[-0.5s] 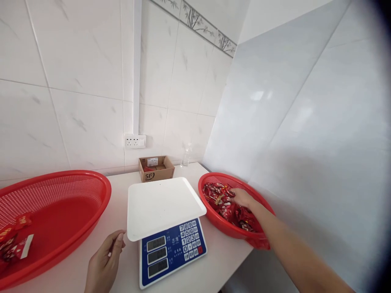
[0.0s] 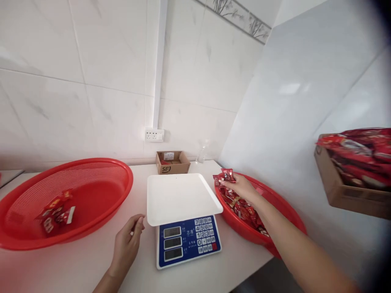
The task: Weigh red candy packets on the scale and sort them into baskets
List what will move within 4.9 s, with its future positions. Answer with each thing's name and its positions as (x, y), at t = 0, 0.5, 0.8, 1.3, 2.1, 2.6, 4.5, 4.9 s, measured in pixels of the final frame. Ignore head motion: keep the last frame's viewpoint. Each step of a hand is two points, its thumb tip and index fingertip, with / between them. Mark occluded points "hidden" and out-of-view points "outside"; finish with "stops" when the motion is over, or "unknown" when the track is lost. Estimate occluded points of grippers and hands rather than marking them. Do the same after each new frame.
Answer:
red candy packet with white lettering: (227, 176) (195, 199) (185, 201) (180, 203) (187, 205) stops
red and white candy packet: hidden hidden hidden hidden hidden (230, 183) (183, 192) (183, 192)
right hand: (221, 182)/(221, 179) (183, 198)/(186, 196) (183, 191)/(183, 189) (182, 200)/(175, 193) (236, 191)/(234, 190) (230, 187)/(229, 179) unknown

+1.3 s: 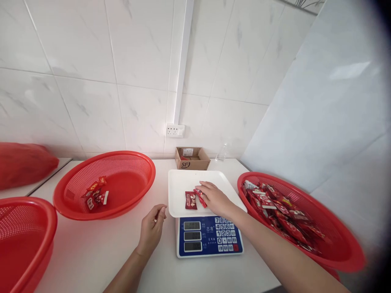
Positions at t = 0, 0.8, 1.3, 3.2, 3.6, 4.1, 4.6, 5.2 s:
red and white candy packet: hidden hidden (256, 184) (203, 187) stops
right hand: (203, 195)/(195, 188) (265, 193)/(262, 191) (257, 188)/(256, 179) unknown

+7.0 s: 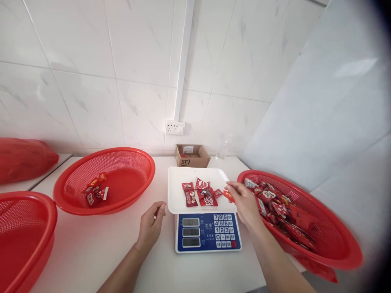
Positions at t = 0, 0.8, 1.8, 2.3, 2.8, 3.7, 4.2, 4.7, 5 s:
red plastic basket: (106, 181) (106, 181) (106, 181) (106, 181) (106, 181) outside outside outside outside
red plastic basket: (21, 236) (21, 236) (21, 236) (21, 236) (21, 236) (21, 236) (21, 236) (135, 182) (137, 181)
small orange-red candy: (228, 195) (252, 245) (252, 249) (252, 251) (251, 251) (248, 251) stops
left hand: (164, 207)/(167, 207) (161, 207)/(164, 205) (212, 204)/(202, 182) (110, 201)/(103, 191) (86, 202)/(75, 192) (52, 231)/(81, 197) (65, 202)/(87, 195) (135, 198)/(134, 192) (160, 189)/(158, 180)
right hand: (226, 186)/(226, 184) (250, 228)/(247, 226) unknown

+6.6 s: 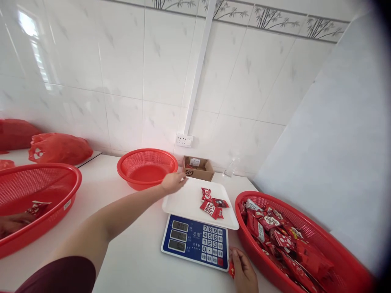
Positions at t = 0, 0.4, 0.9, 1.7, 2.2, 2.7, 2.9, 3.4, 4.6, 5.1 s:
red plastic basket: (148, 168) (147, 169) (121, 178) stops
dark red candy packet: (182, 177) hidden hidden (127, 195) stops
small dark wrapped candy: (221, 203) (221, 203) (221, 203) (218, 200) (154, 180) (142, 177) stops
small orange-red candy: (232, 269) (232, 272) (233, 271) (232, 271) (232, 272) (225, 241) (223, 229) (196, 202) stops
left hand: (187, 179)/(185, 181) (165, 181)/(157, 188) (183, 194)/(181, 176) (218, 203)/(217, 200) (158, 182)/(160, 178) (140, 199)/(143, 193) (153, 212)/(160, 208) (159, 217)/(163, 214) (157, 211)/(157, 204) (157, 214)/(160, 208)

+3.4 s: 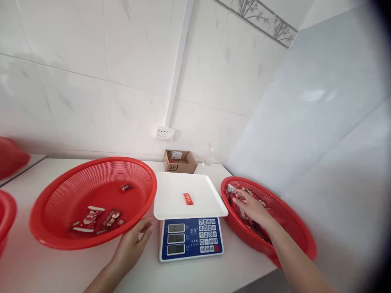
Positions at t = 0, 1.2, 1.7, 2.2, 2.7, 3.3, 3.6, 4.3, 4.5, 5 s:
dark red candy packet with picture: hidden hidden hidden hidden hidden hidden (247, 191) (198, 199) stops
left hand: (154, 227)/(157, 222) (149, 221)/(147, 212) (150, 224)/(151, 215) (151, 225)/(153, 216) stops
right hand: (233, 198)/(231, 189) (238, 219)/(230, 207) (239, 209)/(237, 209) (229, 202)/(225, 196) (242, 211)/(235, 208) (239, 216)/(233, 215) (241, 197)/(241, 196) (201, 189)/(198, 190) (204, 193)/(199, 192) (221, 194)/(211, 191)

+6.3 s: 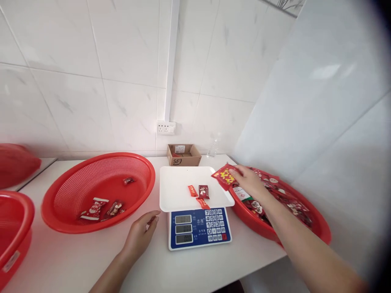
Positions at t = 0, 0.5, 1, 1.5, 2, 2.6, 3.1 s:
large red packet with yellow lettering: (225, 176) (181, 192) stops
handful of red and white candy packets: hidden hidden hidden hidden (257, 204) (259, 186) (200, 191)
right hand: (231, 170)/(228, 170) (185, 194)/(183, 184) (230, 188)/(226, 178) (270, 194)/(264, 190) (258, 202)/(252, 198) (249, 186)/(248, 181) (200, 189)/(197, 183)

